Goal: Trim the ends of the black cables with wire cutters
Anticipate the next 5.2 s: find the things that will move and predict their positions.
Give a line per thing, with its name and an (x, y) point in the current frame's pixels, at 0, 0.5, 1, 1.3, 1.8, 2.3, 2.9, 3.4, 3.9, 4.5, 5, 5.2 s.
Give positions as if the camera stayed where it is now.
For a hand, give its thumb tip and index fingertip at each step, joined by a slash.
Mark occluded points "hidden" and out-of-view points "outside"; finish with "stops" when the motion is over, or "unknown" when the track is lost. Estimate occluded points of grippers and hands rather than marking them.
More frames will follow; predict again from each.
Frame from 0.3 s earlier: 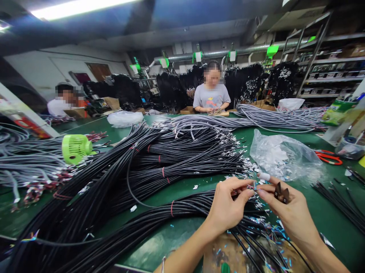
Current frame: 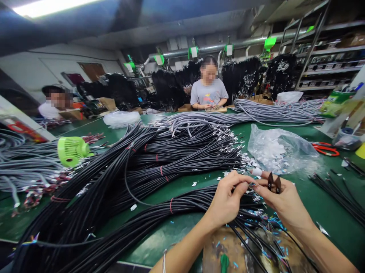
small dark wire cutters: (274, 184) (291, 173) (284, 183) (289, 192) (281, 194) (278, 196) (278, 199) (294, 220) (284, 213) (284, 210) (309, 184) (274, 192)
black cable with exposed wire ends: (234, 189) (246, 196) (242, 192) (238, 193) (239, 194) (233, 191) (230, 191) (250, 199) (248, 194) (241, 196) (240, 191) (237, 187)
left hand: (248, 181)/(257, 184) (249, 197)/(252, 196) (251, 186)/(255, 187) (248, 186)/(253, 191) (247, 189)/(252, 190) (246, 185)/(247, 188) (244, 182)/(248, 197) (254, 190)/(240, 215) (256, 185)/(246, 210) (253, 187)/(252, 198) (246, 186)/(249, 192) (244, 184)/(249, 185)
right hand: (252, 185)/(250, 174) (276, 170)/(264, 178) (266, 176)/(267, 183) (265, 182)/(266, 190) (259, 186)/(258, 190) (258, 187)/(250, 182) (257, 189)/(251, 183) (267, 199)/(259, 191) (264, 195)/(262, 187) (263, 193)/(262, 186) (278, 177)/(276, 171) (257, 183)/(257, 195)

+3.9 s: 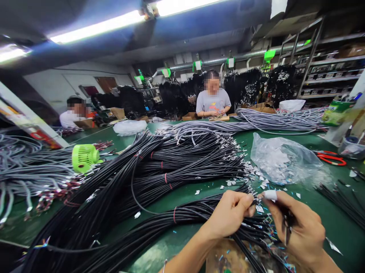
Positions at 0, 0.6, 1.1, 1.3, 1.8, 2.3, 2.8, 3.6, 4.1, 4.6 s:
small dark wire cutters: (287, 223) (287, 220) (311, 194) (276, 202) (278, 202) (280, 205) (280, 208) (284, 201) (281, 194) (276, 192)
black cable with exposed wire ends: (251, 202) (244, 205) (243, 200) (240, 196) (251, 203) (239, 198) (239, 204) (242, 198) (246, 197) (235, 200)
left hand: (258, 193)/(249, 219) (256, 196)/(255, 207) (249, 195)/(252, 201) (246, 192)/(252, 194) (246, 199)/(251, 207) (247, 192)/(252, 201) (247, 198)/(252, 205) (257, 202)/(254, 199) (258, 200)/(255, 193) (248, 198)/(250, 202)
right hand: (267, 205)/(264, 196) (266, 202)/(264, 195) (280, 186)/(278, 180) (260, 192)/(261, 204) (261, 197)/(268, 213) (258, 197)/(257, 201) (260, 199)/(259, 199) (259, 196)/(260, 202) (258, 193)/(257, 204) (256, 191)/(264, 210)

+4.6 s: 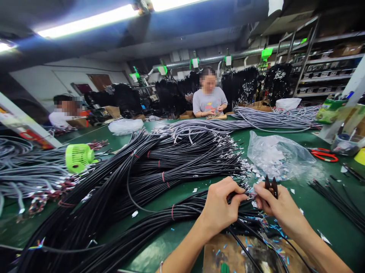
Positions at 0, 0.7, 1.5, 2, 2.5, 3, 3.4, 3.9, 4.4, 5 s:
small dark wire cutters: (271, 188) (270, 200) (272, 200) (274, 202) (275, 196) (272, 189) (270, 189) (277, 187) (270, 199) (273, 199)
left hand: (244, 194)/(245, 199) (240, 190)/(246, 188) (242, 190)/(247, 185) (238, 185)/(242, 201) (245, 191)/(248, 200) (246, 191)/(252, 202) (245, 190)/(249, 206) (246, 191)/(249, 208) (246, 190)/(247, 213) (246, 190)/(245, 213)
right hand: (251, 187)/(259, 206) (252, 194)/(245, 187) (252, 191)/(247, 187) (255, 192)/(250, 186) (255, 190)/(258, 194) (255, 190)/(255, 191) (253, 189)/(255, 191) (255, 189)/(260, 192) (259, 192)/(258, 195) (253, 195)/(255, 201)

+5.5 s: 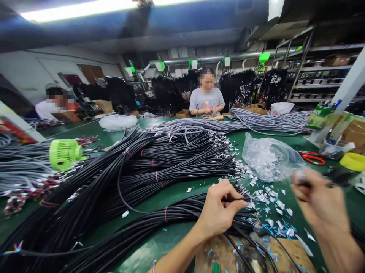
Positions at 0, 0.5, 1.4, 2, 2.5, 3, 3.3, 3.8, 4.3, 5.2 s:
small dark wire cutters: (269, 201) (274, 203) (273, 204) (274, 201) (272, 197) (273, 195) (272, 192) (264, 189) (273, 205) (275, 201)
black cable with exposed wire ends: (230, 199) (230, 198) (229, 201) (240, 198) (240, 198) (240, 198) (242, 198) (240, 196) (242, 195) (233, 199)
left hand: (245, 200)/(240, 205) (241, 196)/(240, 203) (240, 197)/(239, 204) (236, 196)/(240, 199) (236, 197)/(240, 197) (235, 196)/(239, 199) (237, 198)/(240, 201) (237, 195)/(237, 205) (237, 193)/(243, 200) (243, 197)/(245, 199)

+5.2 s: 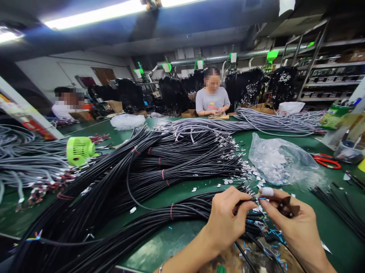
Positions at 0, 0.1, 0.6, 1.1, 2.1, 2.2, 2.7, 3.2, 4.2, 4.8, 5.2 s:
small dark wire cutters: (287, 208) (285, 210) (287, 202) (287, 212) (282, 210) (282, 210) (278, 214) (276, 213) (288, 211) (283, 213) (274, 203)
black cable with exposed wire ends: (241, 202) (240, 202) (242, 206) (239, 205) (246, 196) (244, 196) (245, 197) (245, 196) (235, 203) (250, 201) (239, 210)
left hand: (251, 201)/(254, 203) (251, 201)/(254, 203) (254, 202)/(257, 206) (258, 203)/(258, 215) (242, 199)/(247, 202) (241, 198)/(245, 202) (241, 201)/(247, 198) (241, 201)/(246, 194) (248, 198)/(251, 202) (247, 201)/(253, 201) (251, 203)/(253, 207)
right hand: (263, 204)/(261, 194) (262, 204)/(260, 193) (262, 196)/(259, 189) (262, 200)/(265, 193) (260, 200)/(251, 190) (260, 201)/(251, 191) (255, 205)/(249, 198) (254, 205)/(248, 196) (263, 203)/(265, 206) (259, 203)/(261, 204) (258, 199)/(261, 204)

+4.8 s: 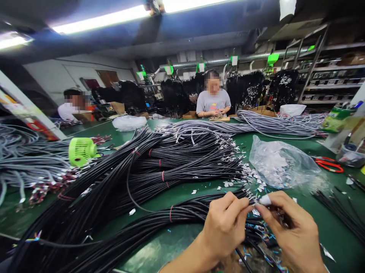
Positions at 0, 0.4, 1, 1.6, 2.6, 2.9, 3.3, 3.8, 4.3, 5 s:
small dark wire cutters: (283, 218) (274, 206) (296, 202) (289, 217) (291, 238) (298, 227) (295, 215) (287, 222) (280, 247) (284, 235)
black cable with exposed wire ends: (250, 204) (238, 214) (233, 207) (234, 207) (236, 206) (234, 206) (235, 205) (236, 208) (237, 209) (237, 206)
left hand: (247, 205)/(253, 204) (251, 206)/(253, 211) (248, 204)/(253, 216) (251, 205)/(251, 211) (251, 201)/(249, 220) (251, 199)/(249, 216) (252, 202)/(251, 216) (252, 203)/(251, 224) (255, 203)/(251, 214) (254, 204)/(251, 214)
right hand: (259, 207)/(261, 208) (258, 202)/(261, 207) (279, 191)/(282, 198) (264, 205)/(261, 203) (266, 212)/(268, 202) (271, 207)/(274, 198) (267, 203)/(266, 190) (264, 208)/(263, 195) (264, 220)/(268, 209) (266, 212)/(266, 194)

